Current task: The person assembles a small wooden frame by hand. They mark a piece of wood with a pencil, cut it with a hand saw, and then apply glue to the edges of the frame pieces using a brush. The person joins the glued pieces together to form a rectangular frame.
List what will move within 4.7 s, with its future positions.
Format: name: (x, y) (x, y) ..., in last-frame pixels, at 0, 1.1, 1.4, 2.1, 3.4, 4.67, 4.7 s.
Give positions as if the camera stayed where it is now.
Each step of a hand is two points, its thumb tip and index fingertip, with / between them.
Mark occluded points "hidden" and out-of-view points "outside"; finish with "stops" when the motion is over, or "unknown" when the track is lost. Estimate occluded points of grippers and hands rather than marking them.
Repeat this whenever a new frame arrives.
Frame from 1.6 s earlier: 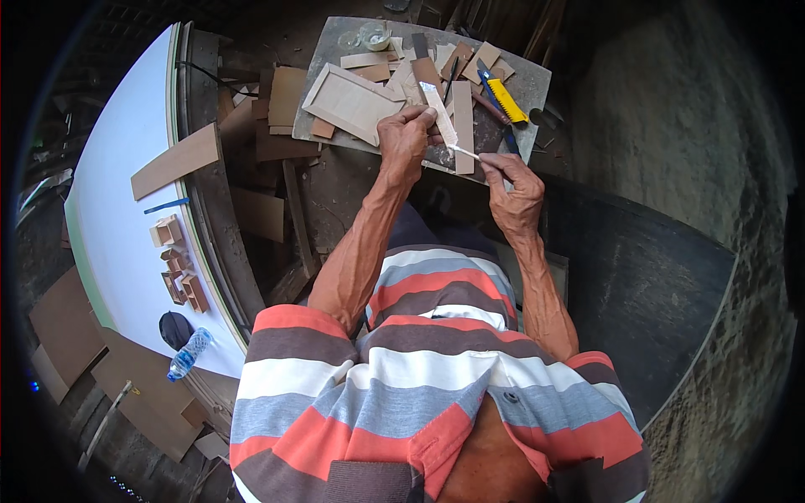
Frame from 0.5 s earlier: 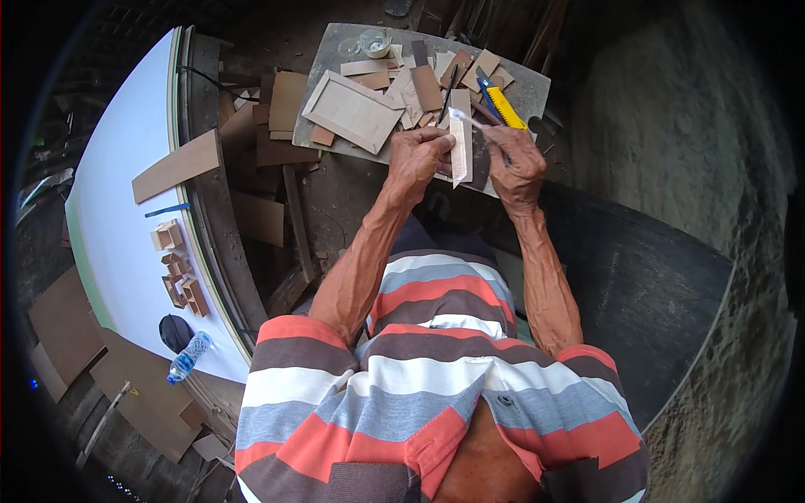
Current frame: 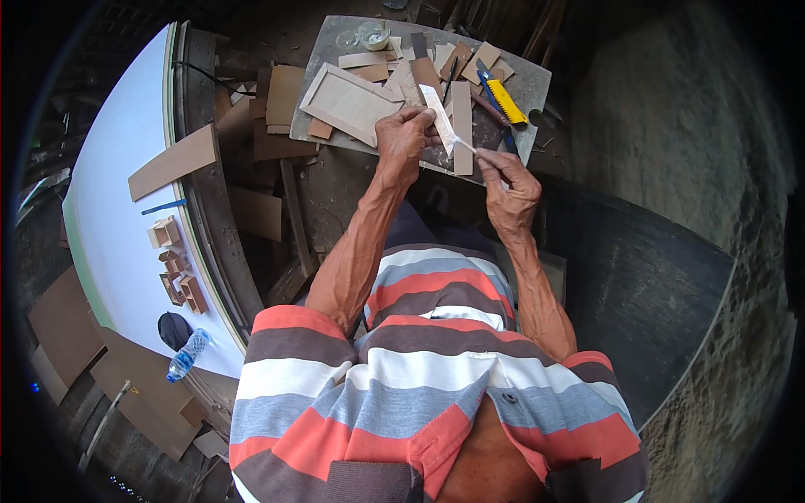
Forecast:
mitered wooden strip: (439, 118) (454, 138) (453, 143) (451, 136) (367, 157) (396, 116) (396, 116)
thin glue brush: (468, 147) (469, 119) (484, 122) (470, 154) (381, 34) stops
left hand: (432, 112)/(435, 113) (447, 130)/(451, 130) (447, 136)/(452, 135) (447, 128)/(452, 129) (361, 155)/(362, 155) (399, 135)/(398, 130) (398, 135)/(398, 130)
right hand: (484, 165)/(483, 155) (490, 134)/(488, 127) (504, 139)/(501, 131) (497, 163)/(490, 154) (397, 33)/(392, 29) (448, 155)/(448, 152) (447, 157)/(447, 154)

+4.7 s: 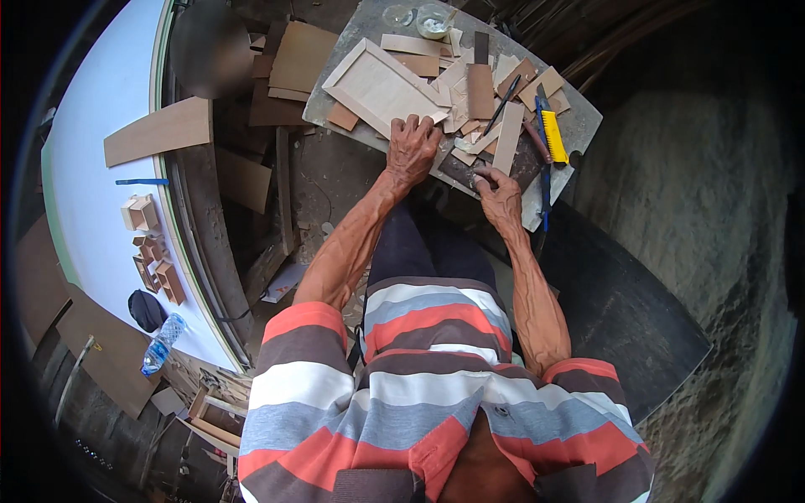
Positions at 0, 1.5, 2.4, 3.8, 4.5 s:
mitered wooden strip: (434, 119) (428, 124) (526, 124) (549, 154) (540, 168)
rectangular wooden frame panel: (382, 91) (389, 91) (452, 188) (485, 220) (480, 235)
left hand: (432, 142)/(433, 136) (348, 104)/(329, 82) (475, 123)/(487, 116) (481, 146)/(502, 119) (517, 162)/(504, 147)
right hand: (478, 177)/(477, 172) (433, 120)/(432, 126) (535, 153)/(548, 138) (570, 199)/(578, 181) (542, 219)/(566, 195)

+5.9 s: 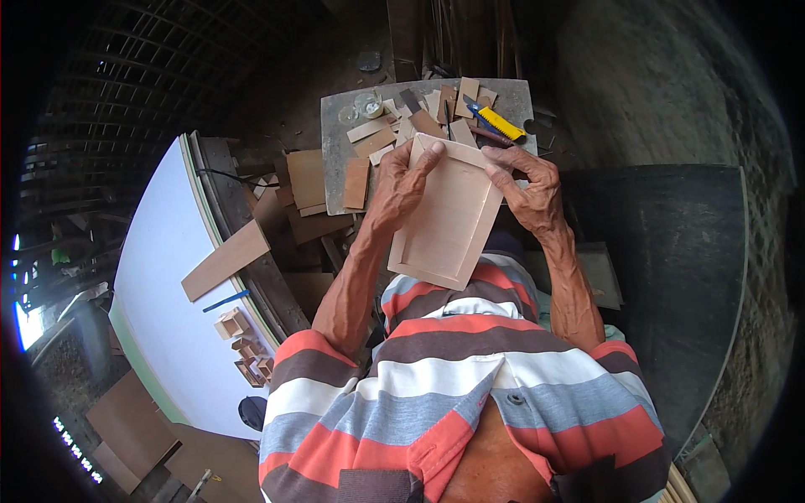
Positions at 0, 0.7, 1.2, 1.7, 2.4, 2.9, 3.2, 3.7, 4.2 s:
mitered wooden strip: (459, 152) (465, 157) (456, 161) (455, 157) (460, 156) (456, 158) (460, 159) (474, 168) (487, 163)
left hand: (440, 146)/(442, 154) (461, 161)/(460, 157) (432, 155)/(434, 162) (429, 150)/(431, 156) (435, 150)/(433, 160) (432, 153)/(432, 161) (439, 154)/(438, 162) (461, 162)/(456, 160) (473, 158)/(467, 156)
right hand: (493, 170)/(488, 155) (464, 178)/(453, 146) (553, 187)/(539, 167) (532, 181)/(528, 155) (495, 175)/(506, 158) (497, 182)/(502, 163) (489, 183)/(480, 149) (465, 169)/(445, 138) (509, 148)/(475, 127)

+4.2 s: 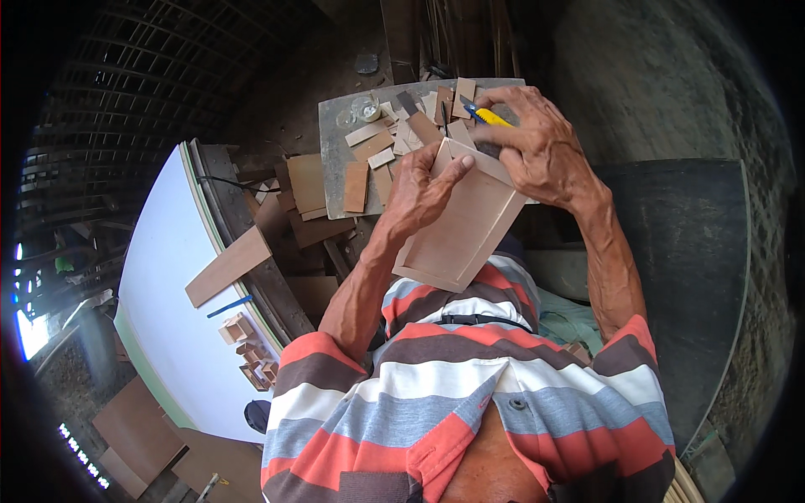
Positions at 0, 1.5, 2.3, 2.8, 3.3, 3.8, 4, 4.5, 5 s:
mitered wooden strip: (484, 165) (446, 155) (365, 163) (345, 174) (329, 167) (346, 152) stops
rectangular wooden frame panel: (458, 219) (436, 217) (394, 212) (376, 213) (360, 194) (373, 181) stops
left hand: (470, 160)/(464, 158) (425, 151)/(426, 157) (354, 175)/(362, 174) (359, 232)/(357, 214) (346, 210)/(343, 200) (361, 199)/(358, 188) stops
right hand: (506, 150)/(471, 129) (528, 180)/(501, 158) (435, 227)/(438, 185) (426, 214)/(426, 192) (501, 208)/(506, 214) (481, 205)/(488, 200) (456, 183)/(464, 171) (446, 171)/(453, 156) (444, 171)/(450, 157)

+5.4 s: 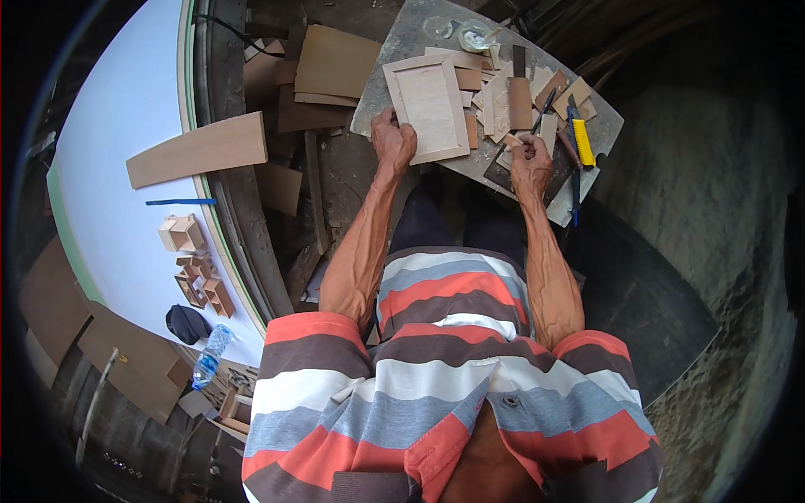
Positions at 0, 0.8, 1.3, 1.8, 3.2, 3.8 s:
small wooden piece: (513, 142) (427, 93) (409, 82) (408, 80) (411, 77) (427, 95)
left hand: (403, 127)/(398, 110) (414, 133)/(398, 107) (413, 131)/(395, 102) (414, 131)/(396, 103) (405, 122)/(391, 99) (430, 93)/(430, 86)
right hand: (513, 143)/(516, 138) (430, 106)/(437, 91) (413, 92)/(419, 83) (414, 92)/(418, 80) (417, 84)/(423, 77) (490, 84)/(504, 66)

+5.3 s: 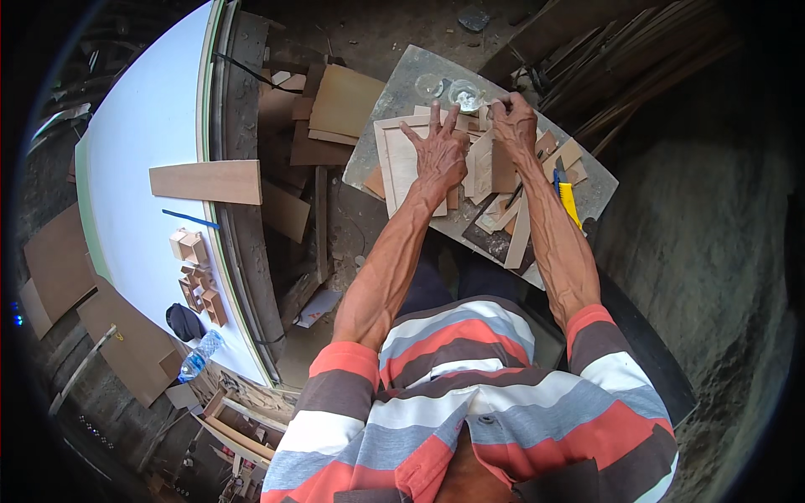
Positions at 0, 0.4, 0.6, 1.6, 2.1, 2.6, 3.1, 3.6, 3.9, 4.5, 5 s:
thin glue brush: (488, 103) (493, 106) (497, 106) (468, 154) (466, 163) (462, 193) (461, 178) (455, 186) (459, 179) (455, 178) (469, 171)
left hand: (456, 154)/(465, 151) (456, 154)/(465, 148) (462, 152)/(467, 141) (440, 162)/(445, 165) (441, 170)/(445, 172) (434, 166)/(437, 166) (431, 166)/(433, 164) (429, 166)/(428, 164) (427, 166)/(420, 161) (433, 169)/(428, 163) (435, 171)/(428, 165)
right hand: (495, 102)/(497, 103) (505, 105)/(504, 109) (511, 106)/(508, 108) (488, 162)/(488, 158) (489, 169)/(485, 161) (491, 186)/(484, 180) (485, 187)/(483, 180) (479, 194)/(477, 189) (481, 191)/(478, 187) (476, 189)/(476, 182) (482, 185)/(482, 179)

